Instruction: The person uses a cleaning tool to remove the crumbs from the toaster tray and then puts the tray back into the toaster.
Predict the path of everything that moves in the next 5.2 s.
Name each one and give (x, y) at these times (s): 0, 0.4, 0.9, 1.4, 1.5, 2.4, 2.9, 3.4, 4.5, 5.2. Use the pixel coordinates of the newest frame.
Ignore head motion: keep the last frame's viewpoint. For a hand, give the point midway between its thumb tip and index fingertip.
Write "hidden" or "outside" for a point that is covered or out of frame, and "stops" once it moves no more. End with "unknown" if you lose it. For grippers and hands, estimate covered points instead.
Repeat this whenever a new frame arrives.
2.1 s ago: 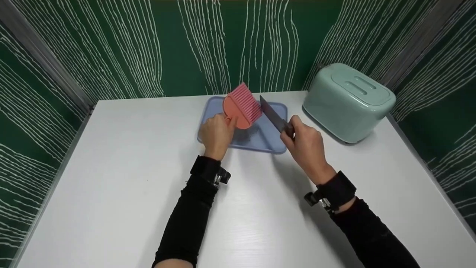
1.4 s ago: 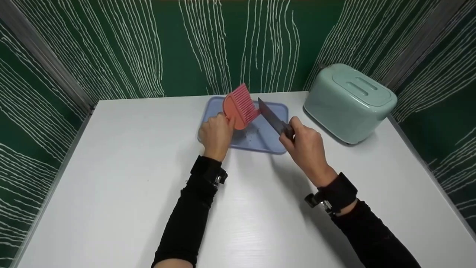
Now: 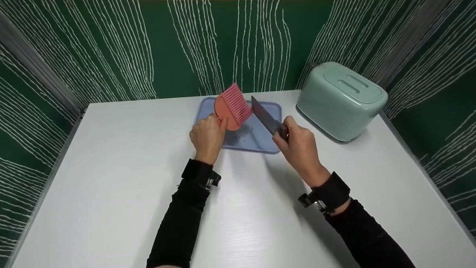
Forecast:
orange brush with pink bristles: (230, 110) (227, 110) (225, 110) (224, 111) (224, 111) (190, 113) (168, 123) (164, 130) (166, 138) (176, 137)
metal toaster crumb tray: (267, 117) (266, 117) (269, 116) (270, 116) (270, 116) (276, 118) (279, 119) (279, 121) (285, 123) (295, 125)
left hand: (232, 120) (230, 120) (227, 120) (226, 121) (226, 122) (194, 126) (174, 134) (170, 140) (169, 145) (186, 120)
right hand: (291, 131) (291, 131) (294, 129) (295, 129) (295, 129) (301, 130) (303, 132) (304, 134) (310, 135) (320, 135)

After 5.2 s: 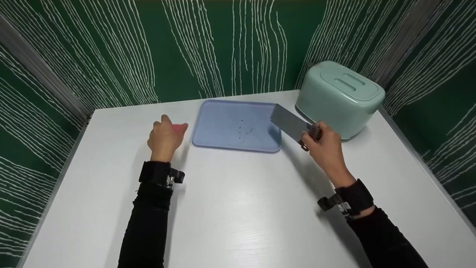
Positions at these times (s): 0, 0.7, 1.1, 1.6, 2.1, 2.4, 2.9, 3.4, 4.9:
metal toaster crumb tray: (292, 124) (311, 127) (324, 131) (340, 135) (355, 140) (362, 144) (373, 150) (383, 155) (372, 146)
left hand: (186, 123) (236, 108) (272, 110) (313, 109) (352, 111) (367, 105) (376, 102) stops
right hand: (317, 134) (336, 137) (349, 140) (366, 145) (382, 148) (389, 153) (404, 161) (412, 165) (395, 158)

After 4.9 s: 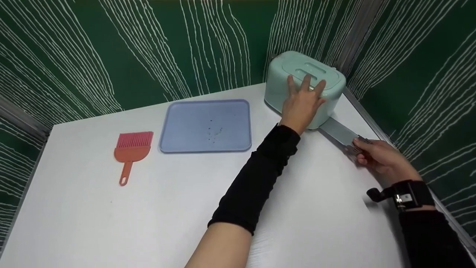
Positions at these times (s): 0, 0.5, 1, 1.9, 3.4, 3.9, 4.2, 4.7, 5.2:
metal toaster crumb tray: (339, 133) (337, 132) (335, 128) (331, 127) (328, 123) stops
right hand: (361, 142) (356, 138) (352, 135) (344, 131) (338, 124) (336, 122) stops

